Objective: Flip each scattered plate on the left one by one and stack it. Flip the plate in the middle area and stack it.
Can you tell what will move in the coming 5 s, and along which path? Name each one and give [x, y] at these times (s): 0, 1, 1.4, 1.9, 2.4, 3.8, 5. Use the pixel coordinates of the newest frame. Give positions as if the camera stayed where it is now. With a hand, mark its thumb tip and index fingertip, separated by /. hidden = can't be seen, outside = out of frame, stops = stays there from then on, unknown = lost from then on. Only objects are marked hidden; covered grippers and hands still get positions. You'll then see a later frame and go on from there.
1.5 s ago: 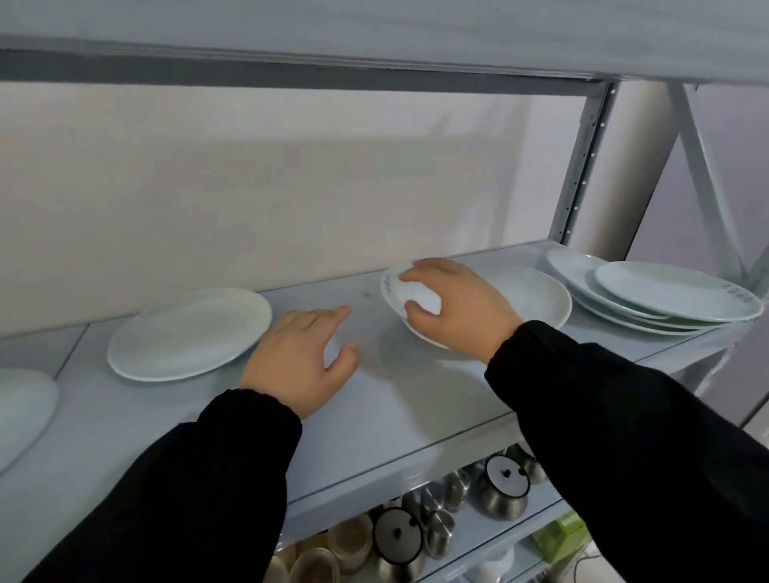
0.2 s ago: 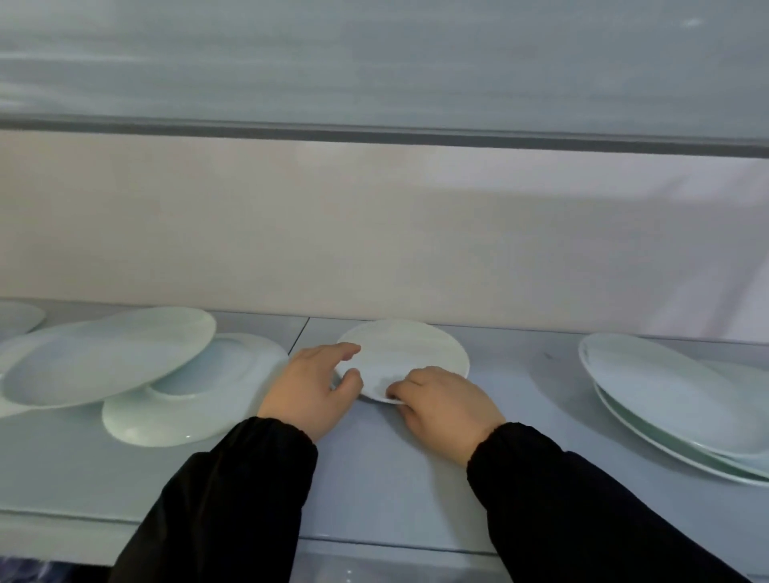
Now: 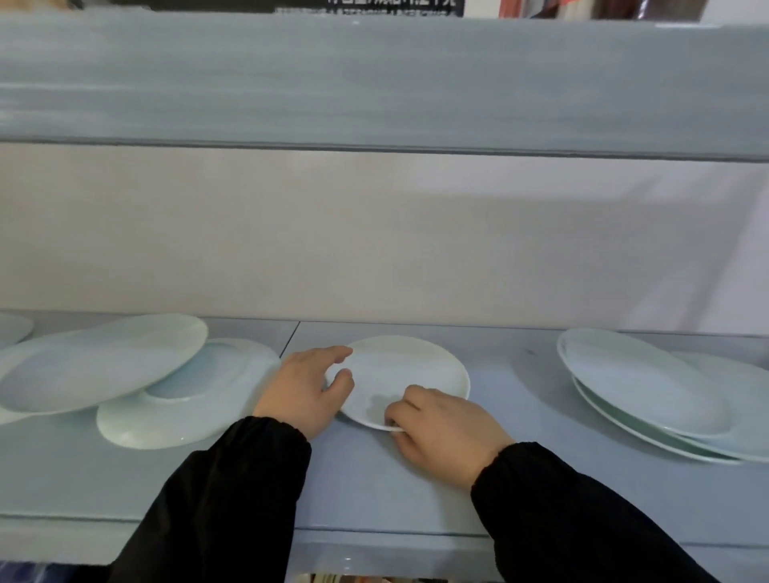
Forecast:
white ceramic plate: [400, 380] [762, 381] [757, 395] [636, 381] stops
white plate with lettering: [192, 397] [192, 397] [192, 397] [192, 397] [192, 397] [192, 397] [281, 405]
left hand: [343, 368]/[349, 344] [490, 373]/[488, 347] [511, 383]/[504, 361] [499, 375]/[495, 353] [418, 382]/[409, 341] [275, 426]/[263, 380] [349, 434]/[328, 371]
right hand: [401, 430]/[396, 419] outside/[748, 426] [767, 465]/[746, 445] [683, 459]/[675, 399] [433, 403]/[432, 333] [297, 403]/[308, 354] [329, 378]/[335, 348]

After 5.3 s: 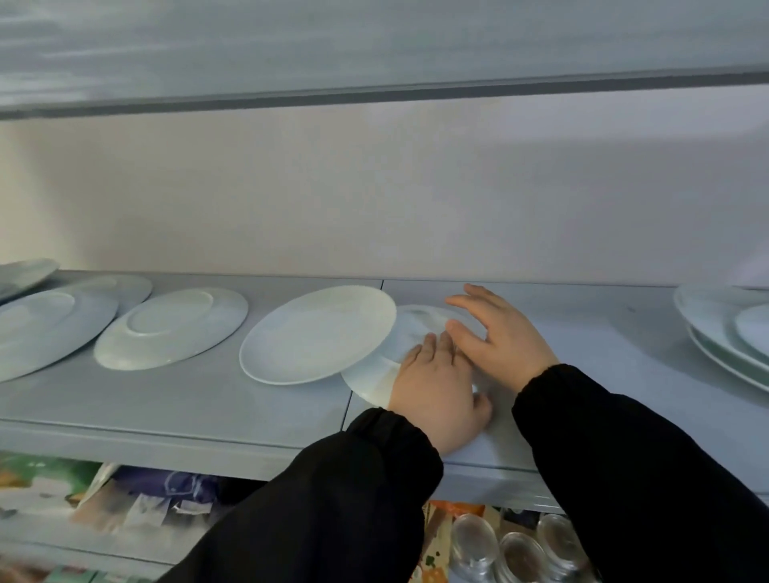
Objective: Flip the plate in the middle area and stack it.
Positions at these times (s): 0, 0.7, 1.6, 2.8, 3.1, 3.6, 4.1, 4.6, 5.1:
white plate with lettering: [415, 355] [495, 389] [542, 432] [486, 331] [480, 329] [428, 326] stops
white ceramic plate: [317, 334] [317, 334] [317, 334] [317, 334] [317, 334] [317, 334] [312, 331] [386, 290] [534, 303]
left hand: [481, 388]/[460, 331] [578, 476]/[548, 373] [505, 498]/[527, 424] [512, 386]/[500, 349] [504, 380]/[495, 344] [369, 377]/[353, 313] [336, 372]/[340, 339] [378, 339]/[395, 313] [533, 353]/[558, 328]
right hand: [453, 323]/[447, 299] [545, 314]/[537, 300] [559, 313]/[545, 307] [614, 278]/[586, 262] [593, 287]/[572, 271] [573, 292]/[558, 277] [571, 290]/[558, 278] [574, 285]/[569, 265] [597, 278]/[589, 253]

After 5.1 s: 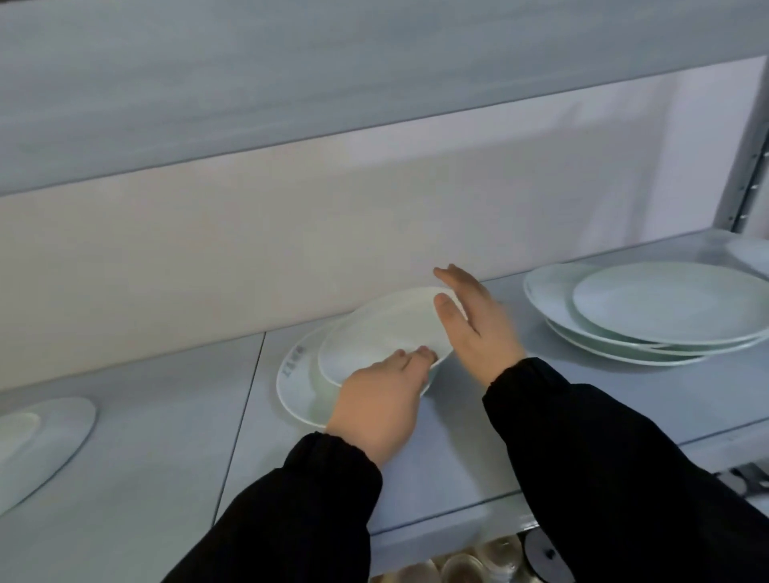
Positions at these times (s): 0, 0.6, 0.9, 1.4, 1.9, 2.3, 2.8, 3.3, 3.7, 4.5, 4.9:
white plate with lettering: [30, 447] [30, 447] [30, 447] [30, 447] [30, 447] outside [62, 555] [26, 530] [203, 356] [330, 358] [328, 359]
left hand: [410, 382]/[427, 349] [430, 396]/[426, 372] [415, 384]/[412, 358] [237, 403]/[239, 379] [55, 481]/[61, 458] [1, 504]/outside outside/[45, 577] outside [126, 378]/[126, 362] [271, 371]/[264, 333] [258, 357]/[241, 333]
right hand: [442, 297]/[435, 270] [427, 312]/[422, 290] [420, 322]/[416, 294] [397, 359]/[379, 314] [254, 433]/[241, 388] [84, 482]/[79, 437] [133, 442]/[141, 401] [149, 437]/[153, 389] [366, 368]/[359, 322] [461, 336]/[451, 294] [464, 339]/[453, 298]

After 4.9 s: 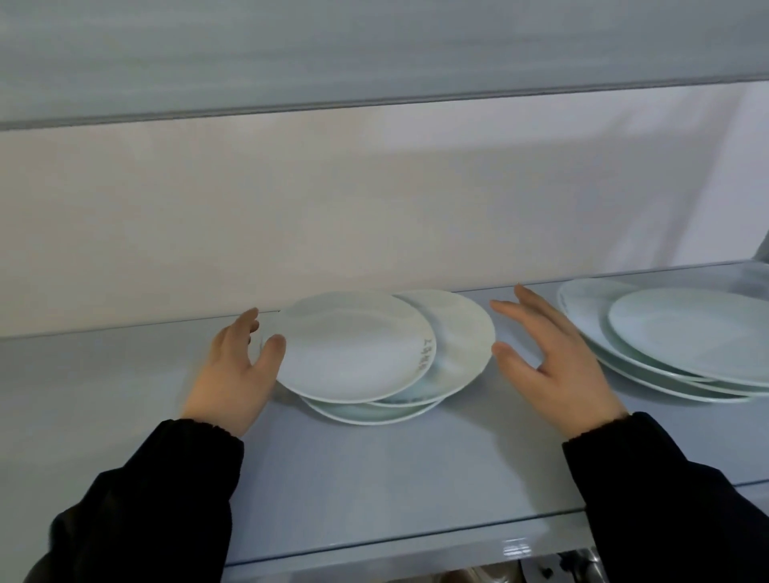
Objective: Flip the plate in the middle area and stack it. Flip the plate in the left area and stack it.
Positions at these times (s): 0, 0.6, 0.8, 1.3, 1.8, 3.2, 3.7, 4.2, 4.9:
left hand: [275, 338]/[258, 309] [130, 398]/[121, 369] [41, 425]/[52, 390] outside outside outside outside outside outside
right hand: [497, 347]/[490, 302] [349, 367]/[352, 320] [241, 389]/[250, 336] outside outside outside outside [55, 334]/[52, 340] [57, 366]/[94, 339]

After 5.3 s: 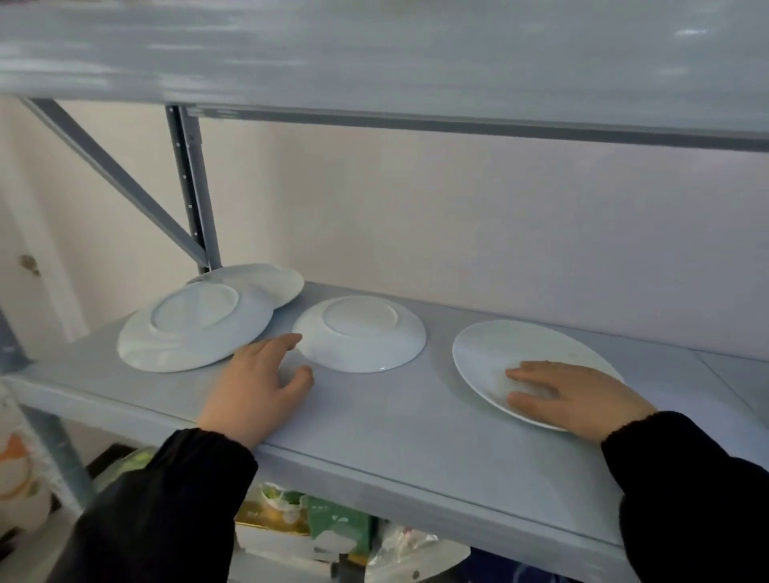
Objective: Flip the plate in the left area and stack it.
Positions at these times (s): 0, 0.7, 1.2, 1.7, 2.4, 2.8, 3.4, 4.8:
white plate with lettering: [359, 332] [365, 331] [371, 394] [375, 432] [595, 345] [566, 371] [564, 372] [592, 376]
left hand: [305, 366]/[298, 335] [299, 365]/[294, 334] [292, 353]/[290, 331] [285, 346]/[286, 335] [307, 356]/[292, 340] [462, 338]/[448, 302] [466, 356]/[458, 323] [357, 346]/[362, 316]
right hand: [518, 400]/[506, 370] [341, 366]/[359, 319] [365, 470]/[381, 387] [413, 486]/[407, 426] [665, 367]/[654, 347] [651, 379]/[636, 364] [647, 352]/[649, 326] [389, 385]/[385, 349]

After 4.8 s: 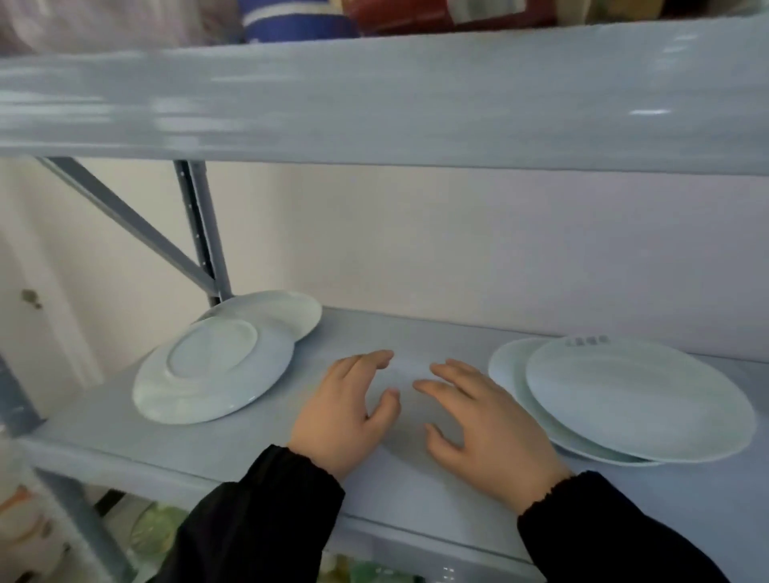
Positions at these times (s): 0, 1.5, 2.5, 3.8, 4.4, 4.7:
white plate with lettering: [213, 367] [223, 300] [515, 362] [538, 373] stops
left hand: [393, 390]/[393, 353] [155, 371]/[169, 335] [489, 373]/[484, 344] [416, 371]/[406, 330] [184, 360]/[189, 333] [168, 355]/[179, 329]
right hand: [429, 430]/[419, 388] [393, 416]/[380, 382] [723, 420]/[700, 367] [679, 418]/[665, 362] [288, 400]/[292, 348] [248, 378]/[258, 328]

